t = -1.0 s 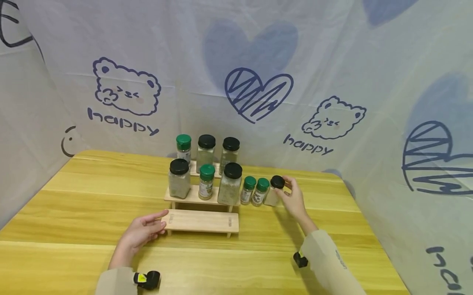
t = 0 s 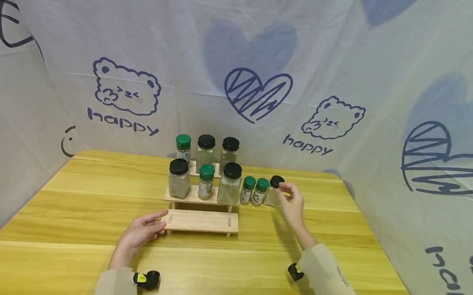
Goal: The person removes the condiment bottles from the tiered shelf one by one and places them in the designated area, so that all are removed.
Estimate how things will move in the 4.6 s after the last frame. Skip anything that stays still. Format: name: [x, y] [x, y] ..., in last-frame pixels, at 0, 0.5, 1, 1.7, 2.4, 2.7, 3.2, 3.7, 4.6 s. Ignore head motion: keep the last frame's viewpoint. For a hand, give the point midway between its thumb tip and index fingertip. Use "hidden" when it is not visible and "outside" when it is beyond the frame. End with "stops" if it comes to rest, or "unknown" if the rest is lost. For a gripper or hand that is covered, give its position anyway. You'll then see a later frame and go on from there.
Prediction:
square glass spice jar with black lid: [230, 184] [230, 184] [230, 184] [230, 184] [229, 184] [229, 184] [237, 185] [249, 187] [252, 197]
right hand: [275, 185] [262, 183] [248, 180] [234, 173] [230, 171] [230, 171] [238, 173] [252, 174] [253, 185]

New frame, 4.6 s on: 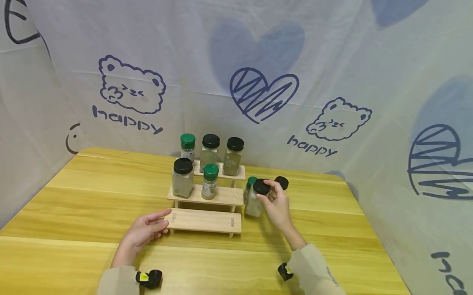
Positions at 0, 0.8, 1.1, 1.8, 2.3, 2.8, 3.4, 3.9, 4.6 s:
right hand: [258, 186] [253, 191] [253, 190] [254, 191] [262, 193] [259, 197] [246, 196] [232, 193] [218, 179]

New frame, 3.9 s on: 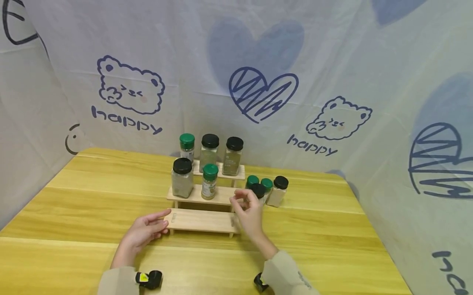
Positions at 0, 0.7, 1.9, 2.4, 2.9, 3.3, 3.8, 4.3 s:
small round spice bottle with green lid: [209, 181] [209, 181] [209, 182] [215, 183] [225, 185] [231, 188] [237, 193] [249, 195]
right hand: [232, 193] [217, 179] [209, 173] [215, 173] [225, 175] [231, 178] [238, 182] [249, 186]

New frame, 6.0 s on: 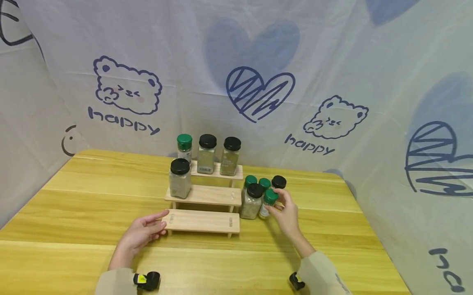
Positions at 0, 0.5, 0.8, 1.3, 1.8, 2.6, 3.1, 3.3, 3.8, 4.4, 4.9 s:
right hand: [266, 195] [264, 196] [265, 196] [264, 195] [268, 198] [269, 207] [261, 209] [258, 209] [249, 208] [238, 206] [227, 202]

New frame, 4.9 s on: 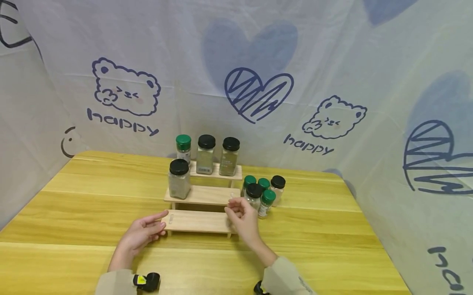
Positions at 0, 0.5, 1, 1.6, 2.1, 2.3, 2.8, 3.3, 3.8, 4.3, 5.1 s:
square glass jar of pale spice with black lid: [180, 179] [180, 179] [180, 179] [180, 179] [180, 179] [180, 179] [179, 179] [182, 180] [191, 182] [203, 186] [223, 198]
right hand: [226, 202] [217, 199] [205, 191] [188, 177] [182, 169] [180, 169] [179, 169] [182, 170] [191, 172] [204, 176] [225, 189]

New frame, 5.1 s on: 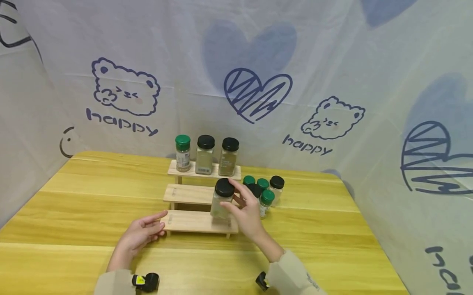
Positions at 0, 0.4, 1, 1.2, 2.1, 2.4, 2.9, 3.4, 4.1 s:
square glass jar of pale spice with black lid: [222, 198] [234, 203] [247, 211] [251, 215] [281, 212] [281, 208] [280, 205] stops
right hand: [224, 189] [237, 193] [249, 201] [254, 205] [282, 207] [282, 202] [280, 198] stops

